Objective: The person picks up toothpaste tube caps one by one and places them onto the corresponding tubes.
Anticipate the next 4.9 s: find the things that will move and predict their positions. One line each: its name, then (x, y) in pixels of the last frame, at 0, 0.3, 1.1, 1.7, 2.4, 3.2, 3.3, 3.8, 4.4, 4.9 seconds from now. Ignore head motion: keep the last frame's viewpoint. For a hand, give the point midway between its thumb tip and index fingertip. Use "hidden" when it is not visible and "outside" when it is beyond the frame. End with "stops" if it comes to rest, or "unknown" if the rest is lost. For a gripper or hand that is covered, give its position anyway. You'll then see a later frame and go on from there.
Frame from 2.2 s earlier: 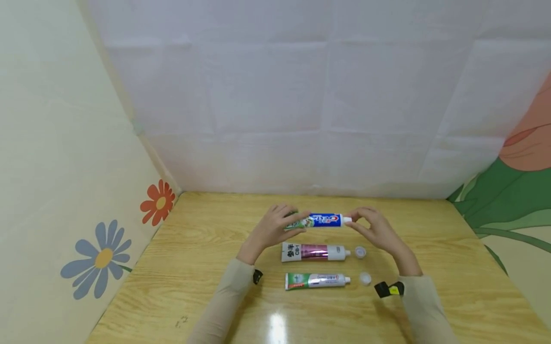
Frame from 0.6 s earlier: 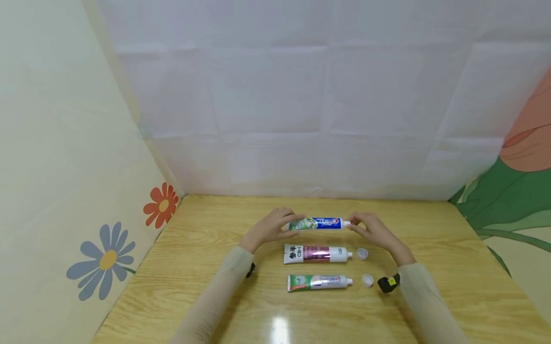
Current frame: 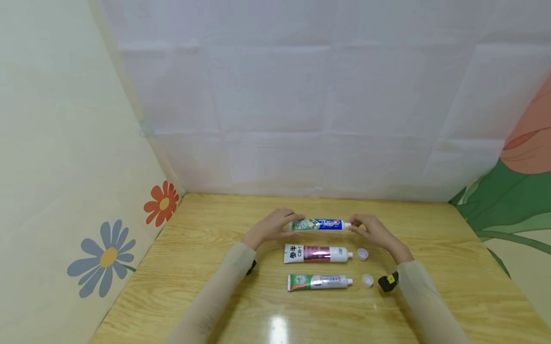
left hand: (292, 226) (294, 226) (294, 229) (294, 229) (292, 229) (298, 236) (299, 238) (302, 248) (304, 256) (304, 254)
right hand: (338, 227) (339, 228) (339, 231) (339, 232) (339, 231) (344, 240) (345, 241) (350, 251) (351, 255) (352, 256)

